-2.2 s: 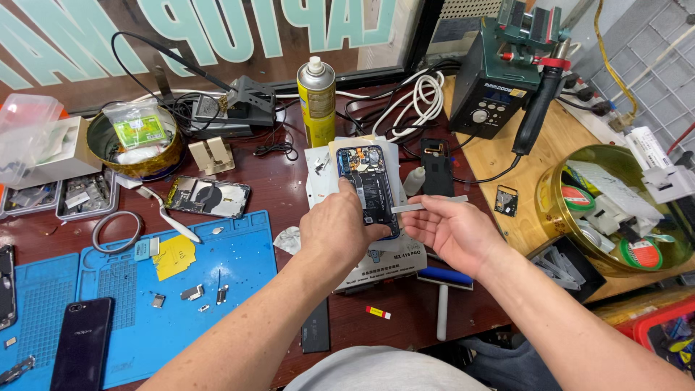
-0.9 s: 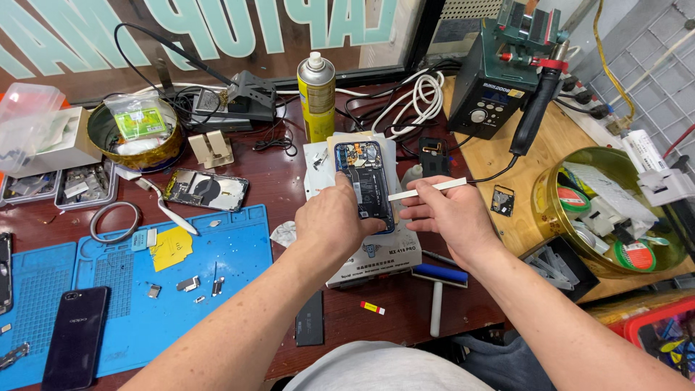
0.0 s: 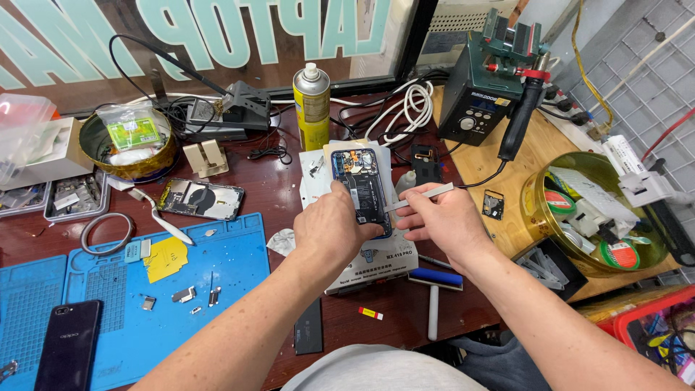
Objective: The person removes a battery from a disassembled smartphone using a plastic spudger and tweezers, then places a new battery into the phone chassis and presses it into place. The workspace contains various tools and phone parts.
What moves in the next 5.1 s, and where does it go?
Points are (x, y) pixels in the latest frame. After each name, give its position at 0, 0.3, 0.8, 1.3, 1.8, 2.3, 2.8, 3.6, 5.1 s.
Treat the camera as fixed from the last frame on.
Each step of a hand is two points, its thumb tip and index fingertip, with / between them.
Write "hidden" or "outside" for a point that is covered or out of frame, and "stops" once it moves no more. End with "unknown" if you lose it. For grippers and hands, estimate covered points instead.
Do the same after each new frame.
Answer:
flat metal pry tool: (420, 197) (421, 194) (430, 189) (437, 189) (405, 184) (389, 184) (390, 185) (391, 189) (389, 184)
left hand: (379, 235)/(341, 205) (380, 237)/(341, 206) (380, 237)/(340, 206) (381, 234)/(346, 213) (375, 231)/(353, 197) (378, 234)/(353, 212) (379, 232)/(356, 205) (378, 233)/(355, 200) (379, 234)/(356, 199)
right hand: (409, 193)/(400, 200) (413, 192)/(405, 197) (424, 185)/(410, 190) (431, 184)/(424, 182) (408, 175)/(394, 177) (398, 175)/(387, 177) (399, 179)/(392, 181) (403, 183)/(392, 183) (399, 180)/(387, 175)

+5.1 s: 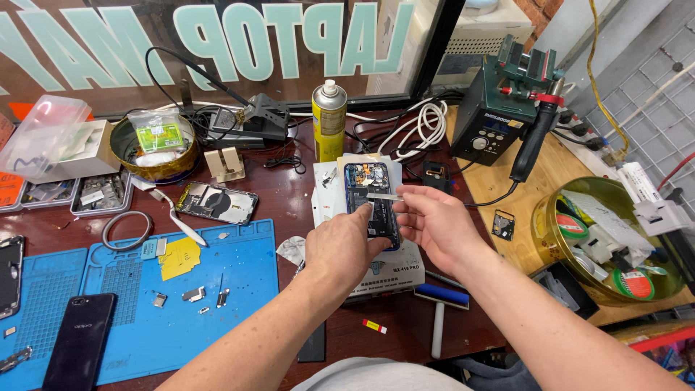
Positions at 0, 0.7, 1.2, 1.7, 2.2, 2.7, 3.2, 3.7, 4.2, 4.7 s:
flat metal pry tool: (400, 198) (394, 196) (395, 195) (396, 194) (398, 190) (396, 183) (401, 181) (408, 180) (443, 189) (426, 185)
left hand: (388, 246)/(367, 211) (387, 245)/(367, 209) (387, 246)/(367, 210) (387, 243)/(367, 211) (386, 245)/(366, 212) (386, 246)/(366, 215) (387, 244)/(366, 214) (387, 244)/(365, 212) (385, 250)/(356, 202) (387, 246)/(347, 207)
right hand: (410, 195)/(399, 190) (398, 196)/(387, 190) (398, 195)/(389, 189) (398, 193)/(389, 187) (401, 191)/(391, 185) (401, 182)/(391, 177) (411, 170)/(410, 180) (425, 174)/(419, 177) (455, 177)/(442, 179) (427, 178)/(413, 180)

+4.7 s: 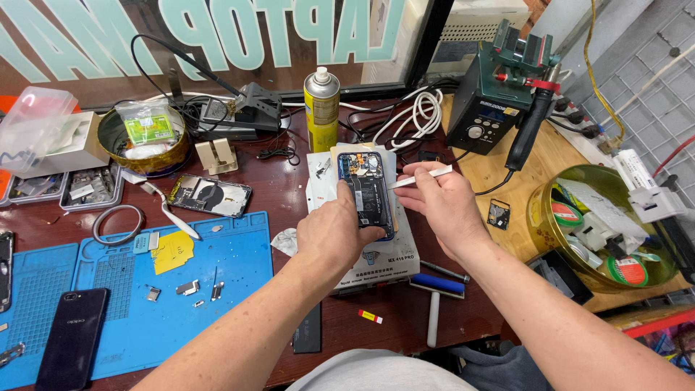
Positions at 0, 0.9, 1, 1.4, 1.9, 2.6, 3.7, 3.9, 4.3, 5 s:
flat metal pry tool: (420, 177) (420, 200) (419, 199) (421, 199) (421, 202) (389, 205) (419, 181) (418, 183) (401, 171) (407, 167)
left hand: (382, 238)/(341, 200) (382, 238)/(338, 198) (382, 239)/(337, 195) (382, 238)/(336, 192) (382, 236)/(350, 211) (380, 235)/(362, 210) (383, 241)/(345, 206) stops
right hand: (421, 170)/(407, 172) (417, 190)/(405, 197) (414, 191)/(400, 201) (419, 191)/(405, 194) (418, 194)/(406, 202) (375, 203)/(368, 191) (413, 176)/(405, 175) (411, 177)/(404, 180) (396, 171)/(393, 182) (399, 169)/(398, 175)

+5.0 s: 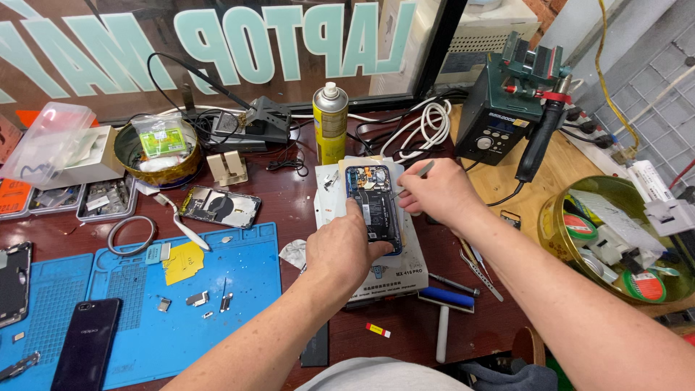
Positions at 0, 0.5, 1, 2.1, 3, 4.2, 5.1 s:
flat metal pry tool: (413, 178) (413, 193) (417, 201) (419, 211) (423, 212) stops
left hand: (389, 253)/(349, 216) (387, 251)/(348, 212) (389, 250)/(351, 212) (389, 250)/(349, 210) (389, 249)/(353, 220) (385, 248)/(379, 219) (387, 249)/(380, 219)
right hand: (404, 180)/(403, 186) (419, 183)/(405, 188) (425, 192)/(414, 195) (427, 202)/(417, 205) (415, 207)/(407, 213) stops

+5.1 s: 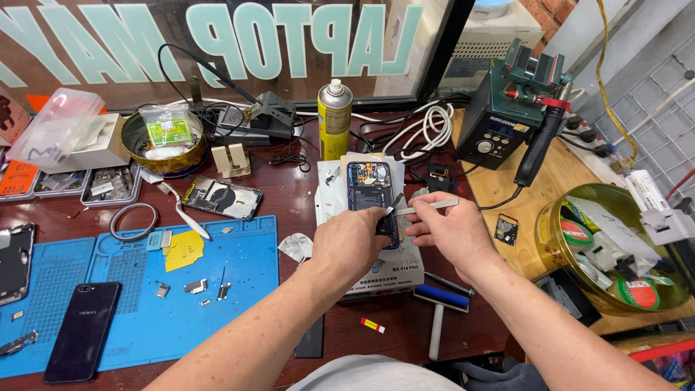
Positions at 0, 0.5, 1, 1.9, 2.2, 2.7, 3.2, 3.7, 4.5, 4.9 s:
left hand: (388, 244)/(382, 215) (388, 243)/(382, 213) (386, 243)/(382, 213) (380, 241)/(373, 235) (374, 239)/(373, 236) (382, 242)/(373, 229) (384, 243)/(379, 215) (387, 242)/(364, 223) (387, 246)/(363, 223) (387, 240)/(375, 211)

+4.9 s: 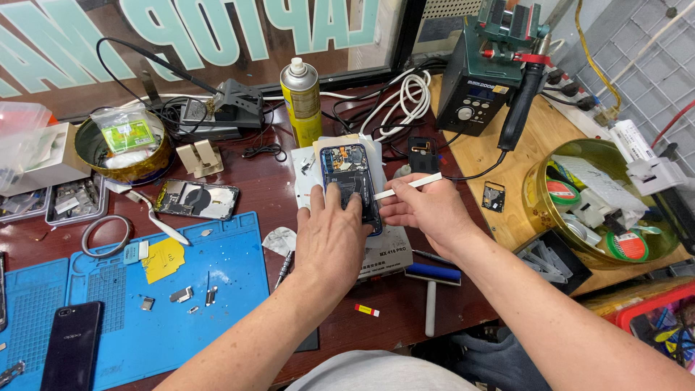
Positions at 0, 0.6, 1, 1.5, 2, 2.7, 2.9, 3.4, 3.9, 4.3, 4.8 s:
flat metal pry tool: (407, 186) (407, 187) (407, 186) (408, 187) (409, 189) (409, 199) (408, 200) (462, 155) (420, 168) (429, 168) (434, 180)
small translucent squeeze bottle: (402, 173) (402, 173) (402, 173) (402, 173) (402, 173) (402, 173) (402, 173) (402, 173) (403, 176) (407, 177) (424, 198)
left hand: (370, 229)/(355, 200) (369, 233)/(352, 218) (368, 233)/(353, 208) (369, 232)/(354, 205) (369, 230)/(354, 202) (370, 232)/(355, 195) (370, 234)/(355, 202) (370, 230)/(356, 196) (370, 231)/(354, 191) stops
right hand: (395, 182)/(387, 189) (395, 182)/(386, 191) (395, 182)/(387, 190) (396, 182)/(387, 189) (399, 181)/(386, 188) (406, 192)/(393, 197) (405, 193)/(392, 197) (447, 157)/(437, 159) (399, 186)/(408, 171) (405, 189)/(407, 176) (417, 212)/(421, 194)

